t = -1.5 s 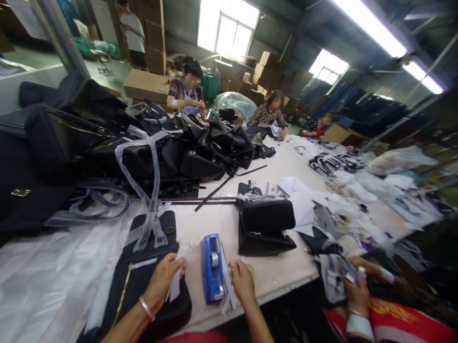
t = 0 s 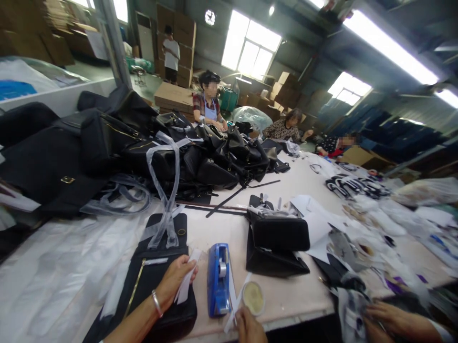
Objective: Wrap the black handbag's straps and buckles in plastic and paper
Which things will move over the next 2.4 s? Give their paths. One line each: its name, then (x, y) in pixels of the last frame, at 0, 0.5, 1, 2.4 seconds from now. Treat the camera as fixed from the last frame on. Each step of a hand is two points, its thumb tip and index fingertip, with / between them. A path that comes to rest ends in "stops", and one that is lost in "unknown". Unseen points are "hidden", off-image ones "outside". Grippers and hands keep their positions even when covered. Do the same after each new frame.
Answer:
bunch of white paper strips: (187, 279) (190, 276) (187, 272) (194, 273)
left hand: (196, 260)/(194, 266) (203, 261)/(201, 265) (199, 255)/(203, 258) (193, 269)/(201, 269)
right hand: (239, 309)/(237, 316) (208, 260)/(201, 261) (207, 254)/(204, 248) (201, 276)/(200, 267)

